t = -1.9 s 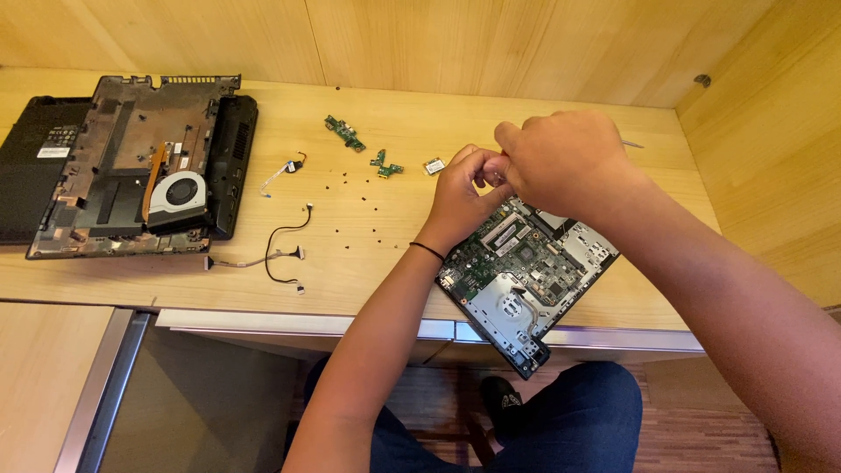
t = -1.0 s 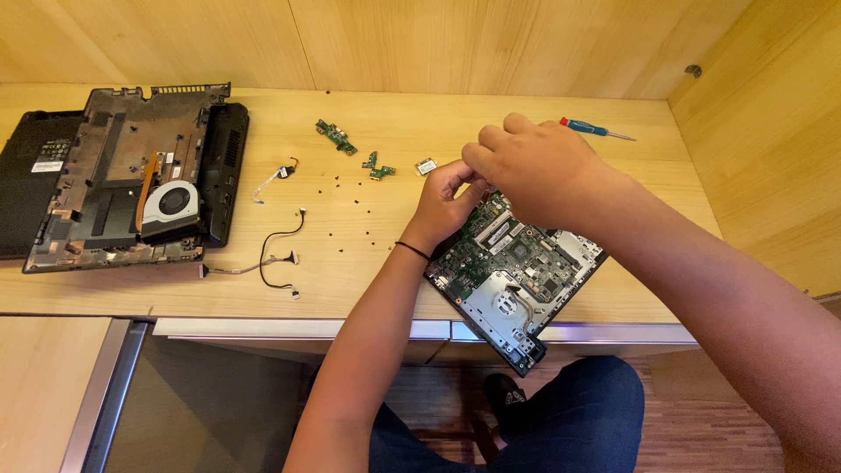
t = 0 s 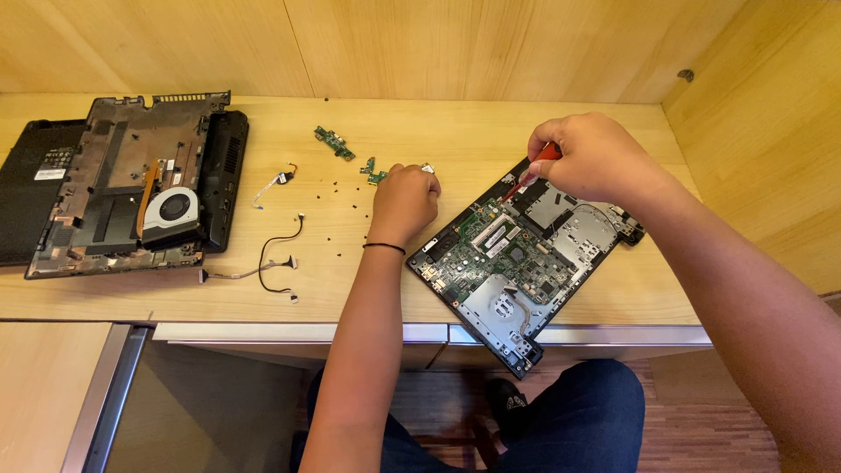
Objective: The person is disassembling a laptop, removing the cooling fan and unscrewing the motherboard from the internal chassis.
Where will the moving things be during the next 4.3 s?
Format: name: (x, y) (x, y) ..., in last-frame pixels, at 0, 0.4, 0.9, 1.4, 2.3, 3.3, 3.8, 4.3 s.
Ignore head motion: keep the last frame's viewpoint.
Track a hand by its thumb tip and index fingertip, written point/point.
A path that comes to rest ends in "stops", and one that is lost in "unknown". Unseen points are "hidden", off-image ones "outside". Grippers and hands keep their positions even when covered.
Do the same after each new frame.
red-handled screwdriver: (532, 171) (528, 170) (517, 179) (524, 174) (513, 164) (516, 157) (541, 151) (568, 199)
left hand: (431, 196)/(435, 198) (421, 198)/(424, 198) (452, 165)/(465, 155) (520, 179)/(527, 175) (514, 181)/(509, 169) (487, 150)/(495, 134) (478, 181)/(480, 181) (441, 194)/(446, 196)
right hand: (536, 168)/(535, 166) (533, 167)/(530, 163) (509, 136)/(526, 150) (518, 163)/(513, 157) (529, 168)/(509, 163) (523, 140)/(533, 139) (562, 131)/(562, 138) (578, 178)/(572, 185)

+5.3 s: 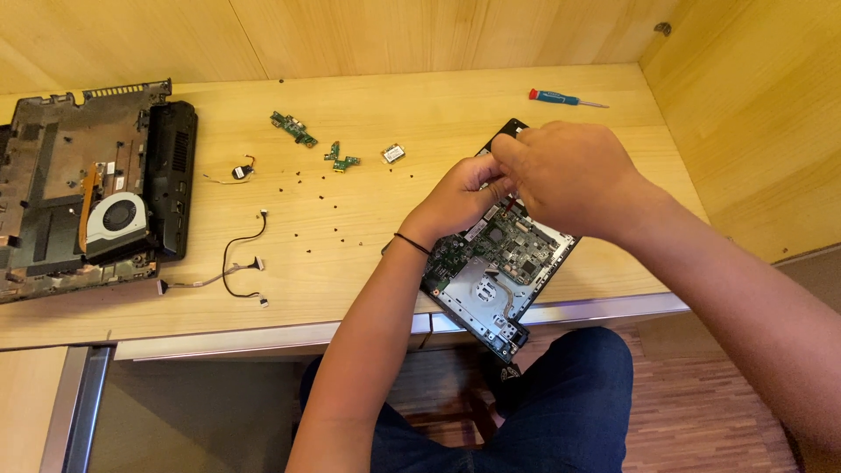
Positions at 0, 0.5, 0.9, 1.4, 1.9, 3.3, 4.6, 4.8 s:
red-handled screwdriver: (514, 194) hidden hidden hidden hidden hidden (633, 146) (631, 159)
left hand: (514, 183)/(525, 185) (530, 190)/(513, 176) (530, 189)/(532, 187) (538, 193)/(537, 177) (539, 200)/(533, 186) (530, 201)/(528, 190) (417, 167)/(423, 169) (416, 167)/(421, 172)
right hand: (510, 170)/(519, 165) (533, 184)/(515, 175) (553, 185)/(529, 172) (550, 177)/(542, 171) (532, 177)/(540, 180) (542, 190)/(525, 187) (656, 150)/(650, 137) (649, 172)/(647, 159)

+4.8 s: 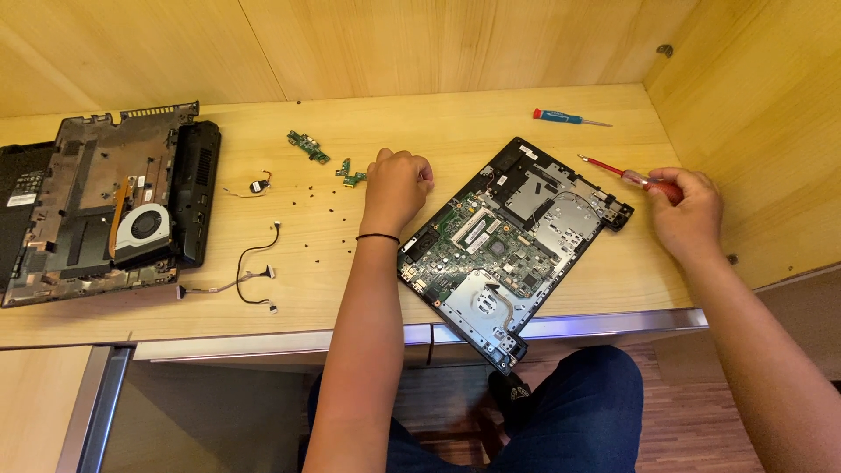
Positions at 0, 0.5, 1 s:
left hand: (423, 182)/(427, 187) (435, 219)/(431, 198) (446, 318)/(425, 267)
right hand: (654, 190)/(652, 177) (626, 226)/(622, 207) (528, 298)/(539, 251)

